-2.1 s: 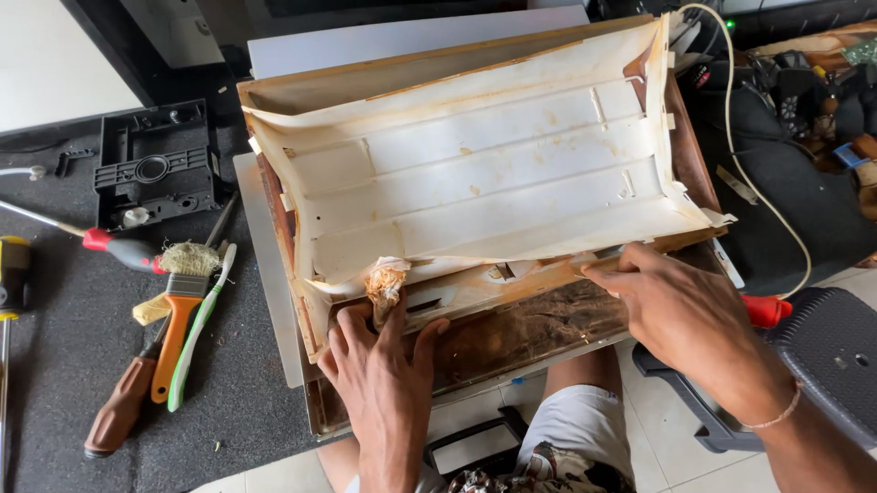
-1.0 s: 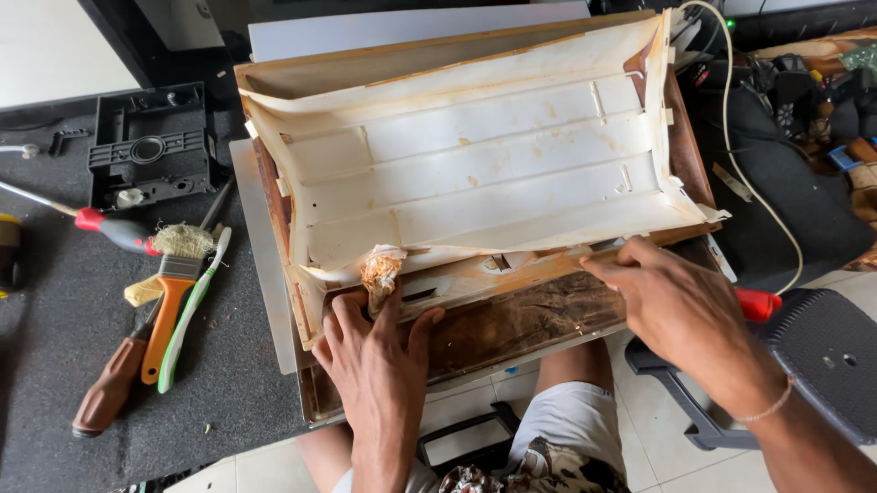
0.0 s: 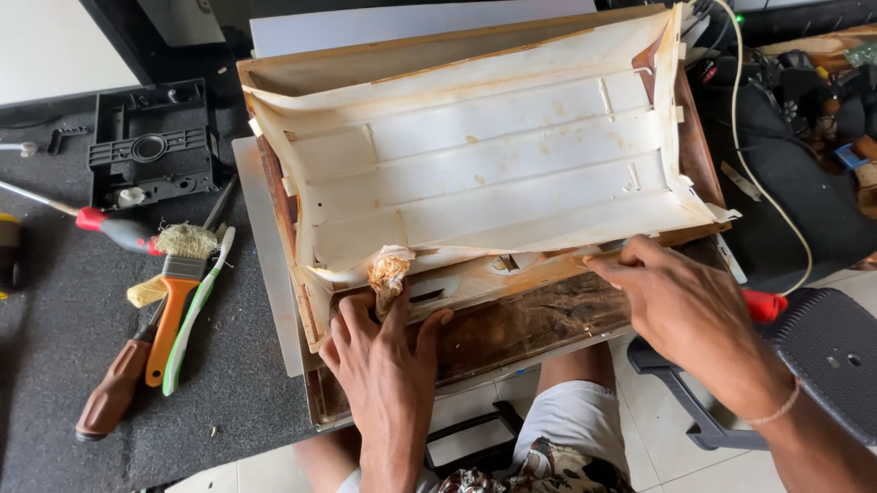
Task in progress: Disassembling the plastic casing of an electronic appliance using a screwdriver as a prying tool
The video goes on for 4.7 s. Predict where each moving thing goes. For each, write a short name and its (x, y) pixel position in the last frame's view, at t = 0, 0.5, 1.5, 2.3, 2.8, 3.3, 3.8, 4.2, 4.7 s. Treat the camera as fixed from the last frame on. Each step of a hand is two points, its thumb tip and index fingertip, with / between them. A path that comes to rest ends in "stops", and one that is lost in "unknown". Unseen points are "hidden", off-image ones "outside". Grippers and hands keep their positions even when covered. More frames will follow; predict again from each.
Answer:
red utility knife: (761, 305) (768, 294) (757, 305) (768, 323) (771, 317) (771, 306) (772, 299) (767, 300) (763, 314)
right hand: (646, 290)/(589, 259) (646, 281)/(598, 250) (636, 293)/(583, 263) (643, 308)/(593, 268) (643, 300)/(594, 269) (642, 290)/(594, 265) (647, 285)/(599, 255) (653, 286)/(589, 265) (643, 313)/(588, 273)

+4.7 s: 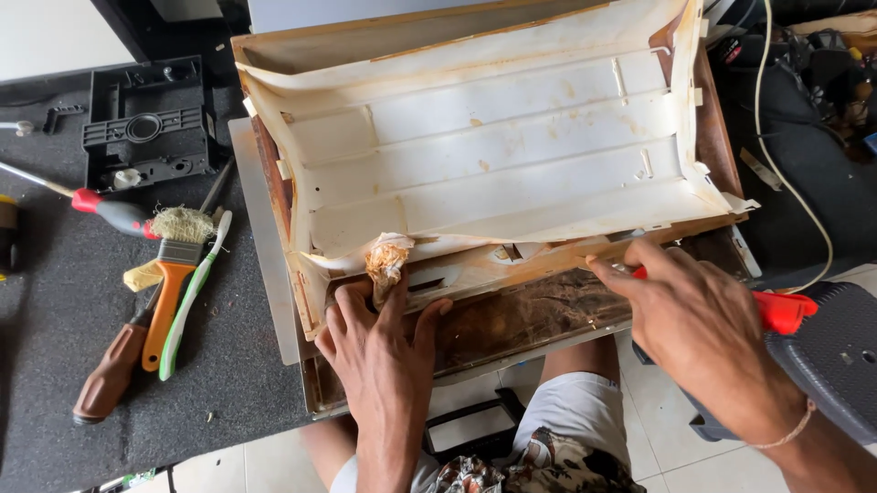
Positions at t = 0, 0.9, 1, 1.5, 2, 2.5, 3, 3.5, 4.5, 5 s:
red utility knife: (780, 311) (792, 296) (791, 297) (772, 301) (774, 298) (783, 298) (784, 296) (783, 295) (773, 302) (759, 309)
right hand: (652, 305)/(595, 262) (663, 281)/(604, 252) (656, 288)/(606, 251) (649, 295)/(593, 257) (645, 289)/(593, 257) (652, 289)/(603, 250) (653, 285)/(603, 251) (648, 285)/(596, 251) (638, 293)/(587, 259) (631, 300)/(579, 265)

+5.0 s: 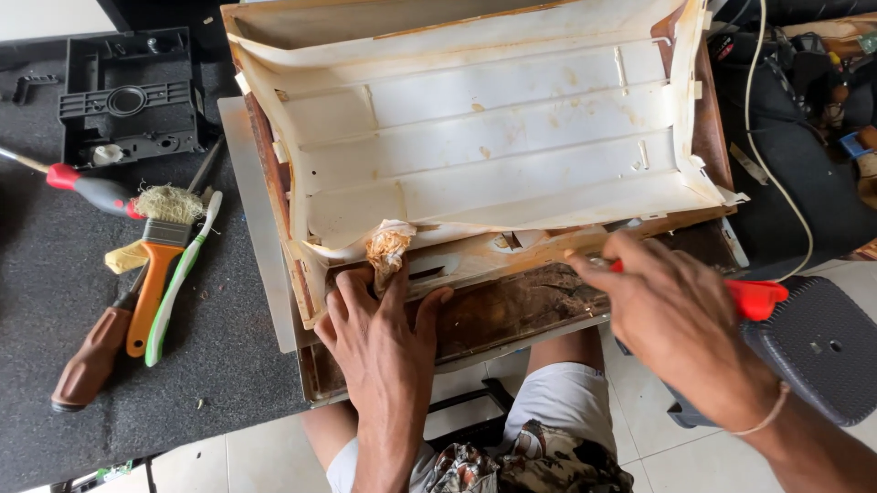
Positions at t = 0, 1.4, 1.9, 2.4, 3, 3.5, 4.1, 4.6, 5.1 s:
red utility knife: (752, 299) (737, 278) (729, 275) (739, 273) (761, 268) (774, 273) (749, 281) (729, 283) (742, 283)
right hand: (628, 291)/(577, 256) (616, 279)/(565, 250) (612, 281)/(556, 255) (619, 276)/(565, 251) (631, 269)/(587, 243) (644, 270)/(588, 245) (618, 291)/(564, 262) (600, 294)/(549, 270) (622, 296)/(560, 258)

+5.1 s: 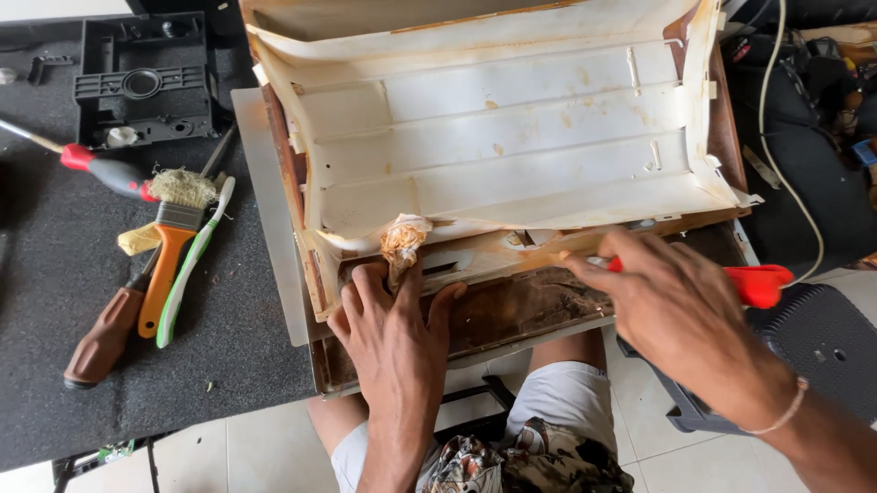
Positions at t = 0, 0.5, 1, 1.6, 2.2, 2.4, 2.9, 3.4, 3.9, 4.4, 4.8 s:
red utility knife: (755, 285) (749, 284) (760, 284) (745, 296) (770, 294) (725, 300) (735, 296) (751, 296) (746, 297) (757, 293) (719, 298)
right hand: (633, 295)/(572, 255) (618, 287)/(562, 261) (630, 290)/(574, 258) (617, 293)/(563, 264) (642, 286)/(590, 253) (603, 300)/(548, 268) (607, 292)/(556, 265) (625, 291)/(573, 258) (618, 289)/(566, 261) (623, 283)/(578, 252) (595, 291)/(537, 268)

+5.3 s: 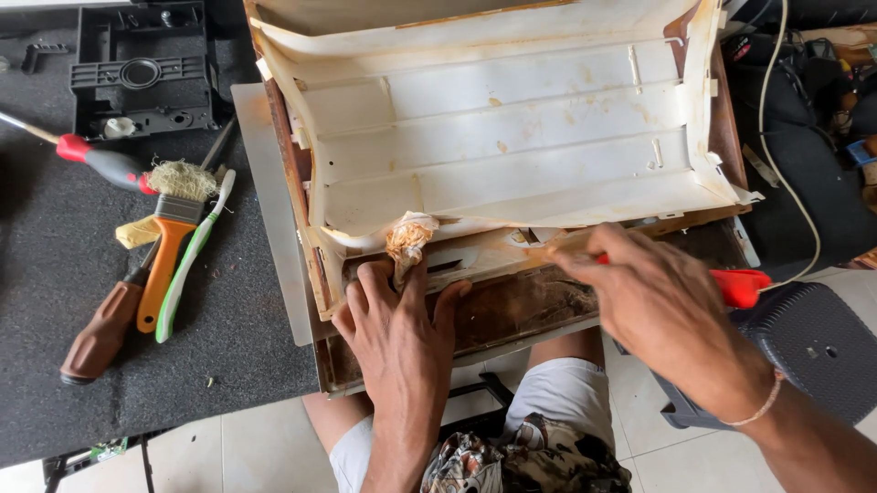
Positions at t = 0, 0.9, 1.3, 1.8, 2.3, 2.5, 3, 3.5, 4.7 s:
red utility knife: (737, 286) (750, 282) (757, 283) (746, 287) (746, 285) (725, 285) (744, 285) (752, 287) (737, 287)
right hand: (609, 279)/(558, 255) (622, 277)/(565, 253) (626, 281)/(579, 247) (621, 283)/(565, 258) (615, 287)/(559, 257) (604, 281)/(550, 257) (614, 289)/(561, 260) (625, 285)/(568, 257) (608, 294)/(553, 262)

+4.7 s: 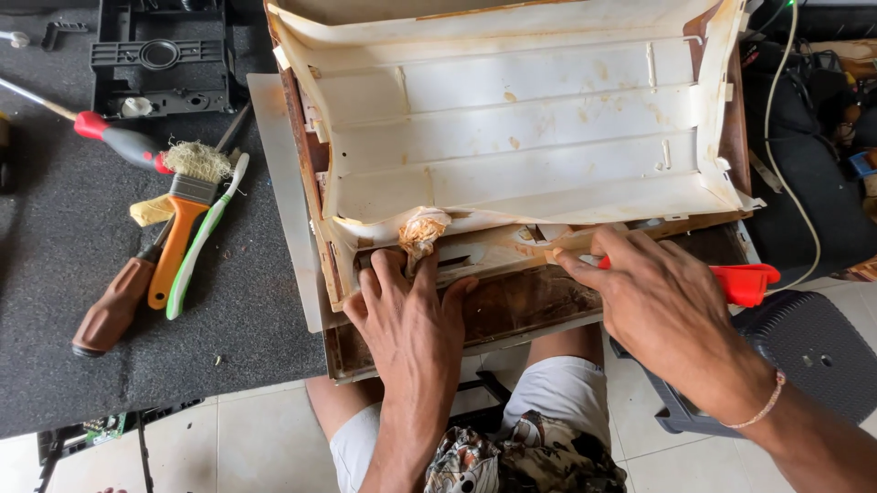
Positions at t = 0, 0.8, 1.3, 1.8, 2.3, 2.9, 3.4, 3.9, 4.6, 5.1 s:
red utility knife: (740, 283) (740, 295) (751, 294) (737, 297) (735, 287) (810, 285) (791, 281) (803, 277) (779, 277) (771, 267)
right hand: (613, 289)/(559, 256) (618, 294)/(561, 260) (629, 294)/(573, 257) (609, 293)/(557, 258) (610, 284)/(556, 255) (669, 270)/(620, 246) (656, 272)/(617, 242) (663, 269)/(621, 237) (649, 270)/(605, 236) (647, 271)/(592, 233)

